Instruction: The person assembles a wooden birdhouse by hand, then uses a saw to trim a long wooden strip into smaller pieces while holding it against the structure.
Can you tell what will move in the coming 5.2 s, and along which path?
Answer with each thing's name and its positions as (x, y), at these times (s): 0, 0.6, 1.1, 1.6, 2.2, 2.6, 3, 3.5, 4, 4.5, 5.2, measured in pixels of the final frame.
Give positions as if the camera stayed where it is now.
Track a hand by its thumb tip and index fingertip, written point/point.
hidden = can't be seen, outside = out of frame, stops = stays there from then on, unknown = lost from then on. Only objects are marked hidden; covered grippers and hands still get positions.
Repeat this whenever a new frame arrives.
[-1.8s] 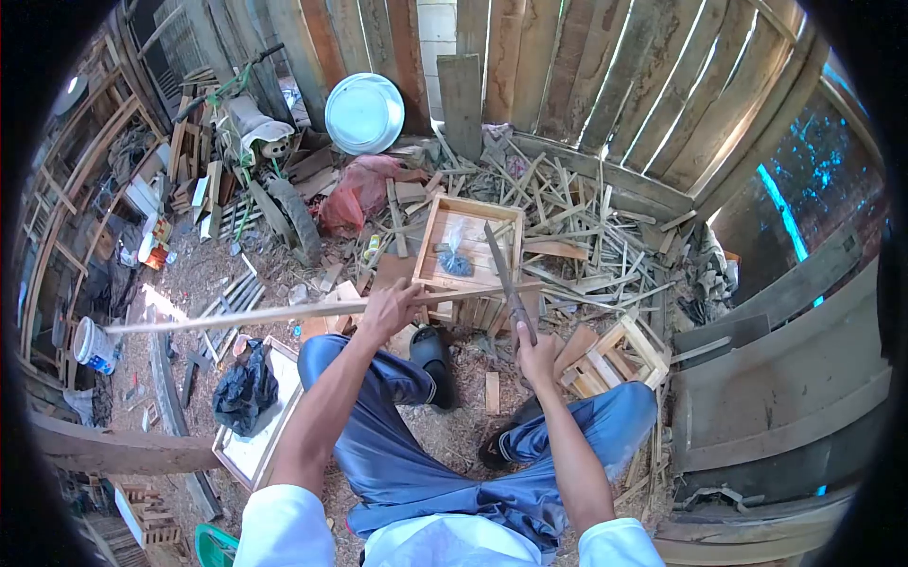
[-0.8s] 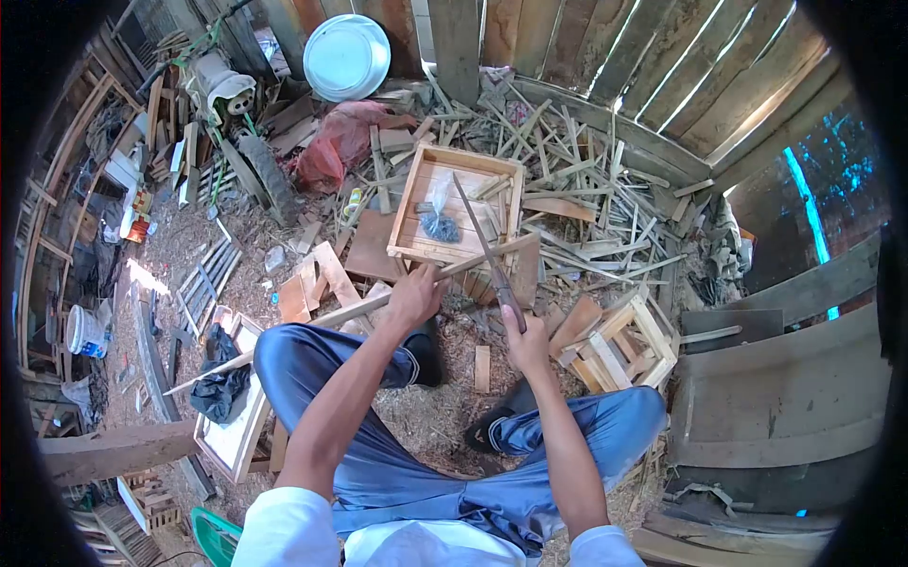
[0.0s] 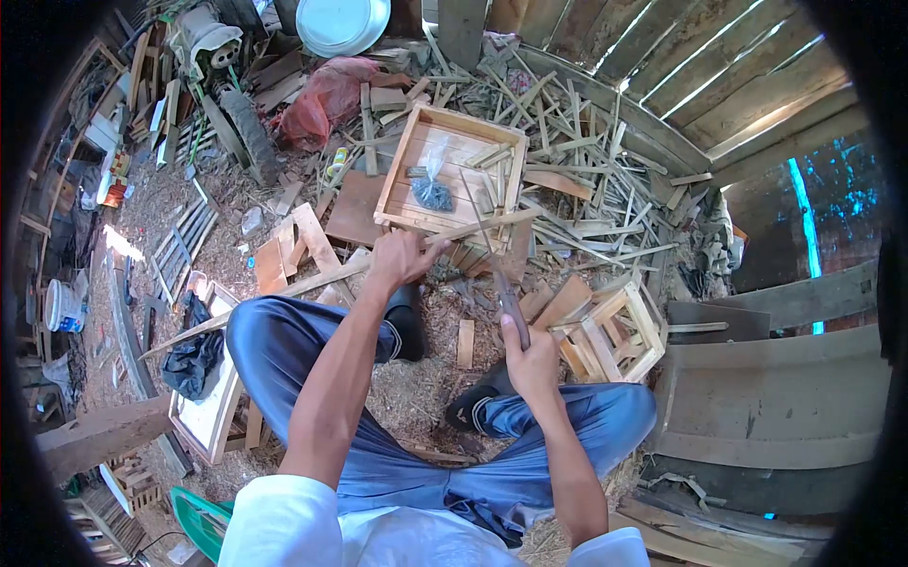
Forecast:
hand saw with brown handle: (497, 266) (501, 296) (527, 300) (518, 304) (516, 285) (514, 280) (513, 285) (501, 278) (499, 260) (500, 263) (494, 266)
long thin wooden strip: (338, 274) (335, 274) (328, 283) (334, 280) (327, 269) (331, 268) (334, 268) (337, 264) (339, 261) (346, 262) (349, 257)
left hand: (447, 239)/(416, 248) (447, 239)/(416, 247) (447, 250)/(427, 235) (469, 240)/(467, 227) (465, 224)/(460, 218) (464, 228)/(459, 221) (468, 230)/(461, 221) (469, 225)/(461, 218) (470, 221)/(461, 216) stops
right hand: (509, 321)/(514, 343) (516, 354)/(526, 383) (547, 367)/(551, 393) (537, 365)/(541, 390) (535, 350)/(539, 375) (533, 345)/(534, 369) (530, 350)/(532, 373) (518, 337)/(525, 362) (512, 312)/(519, 337) (513, 318)/(518, 339) (503, 320)/(510, 339)

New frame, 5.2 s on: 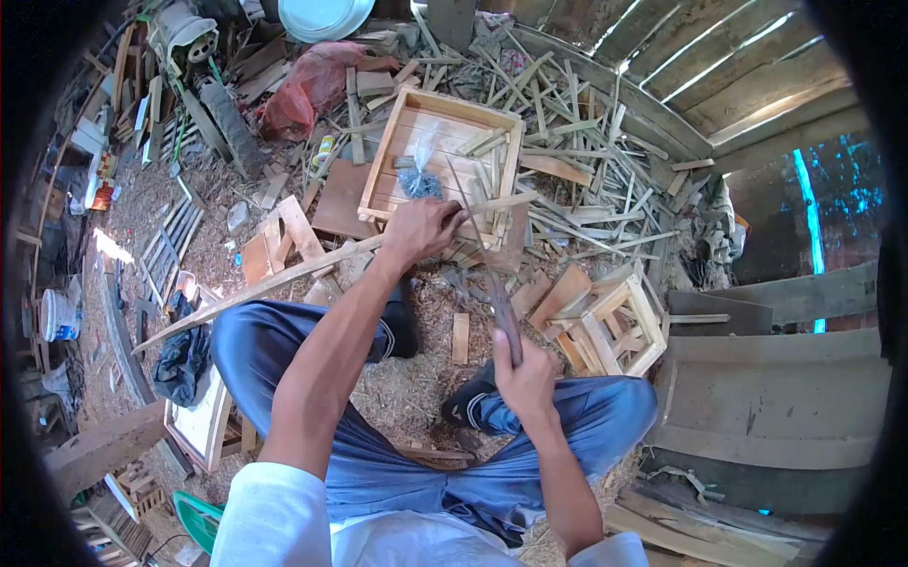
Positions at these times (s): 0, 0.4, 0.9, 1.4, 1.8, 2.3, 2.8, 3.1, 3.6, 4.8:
hand saw with brown handle: (488, 266) (487, 264) (481, 246) (492, 287) (491, 281) (489, 271) (476, 234) (484, 253) (479, 236) (483, 260)
long thin wooden strip: (332, 258) (332, 256) (329, 259) (324, 259) (321, 260) stops
right hand: (499, 326)/(506, 345) (497, 329)/(501, 344) (496, 310)/(500, 332) (503, 337)/(507, 360) (502, 338)/(504, 355) (500, 332)/(505, 356) (491, 303)/(495, 320) (498, 317)/(500, 336) (494, 306)/(497, 324) (498, 330)/(503, 341)

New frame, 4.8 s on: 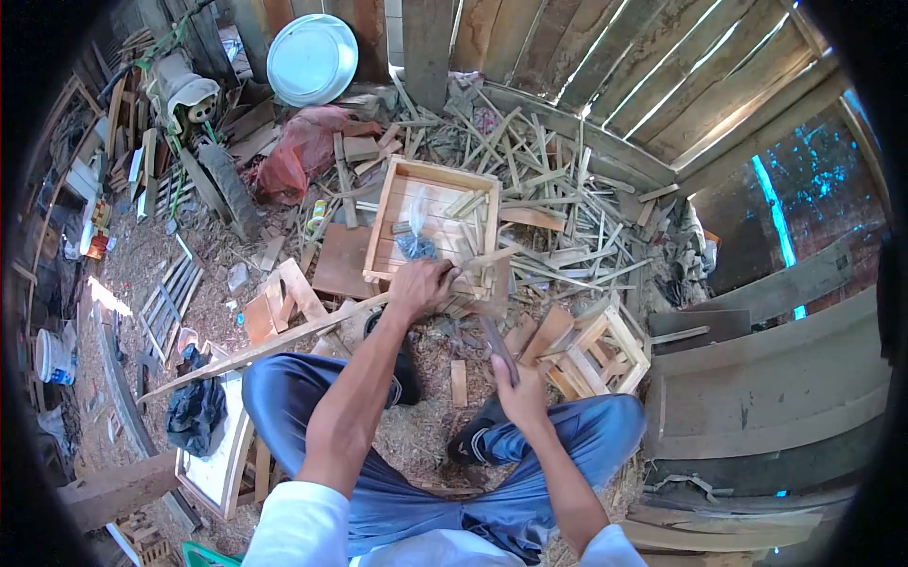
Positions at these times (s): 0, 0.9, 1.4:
hand saw with brown handle: (477, 309) (522, 276) (567, 269)
long thin wooden strip: (328, 320) (321, 330) (358, 332)
left hand: (455, 269)/(446, 267) (463, 279)/(461, 266) (491, 291)/(485, 280)
right hand: (496, 366)/(500, 375) (535, 324)/(539, 349) (555, 290)/(548, 311)

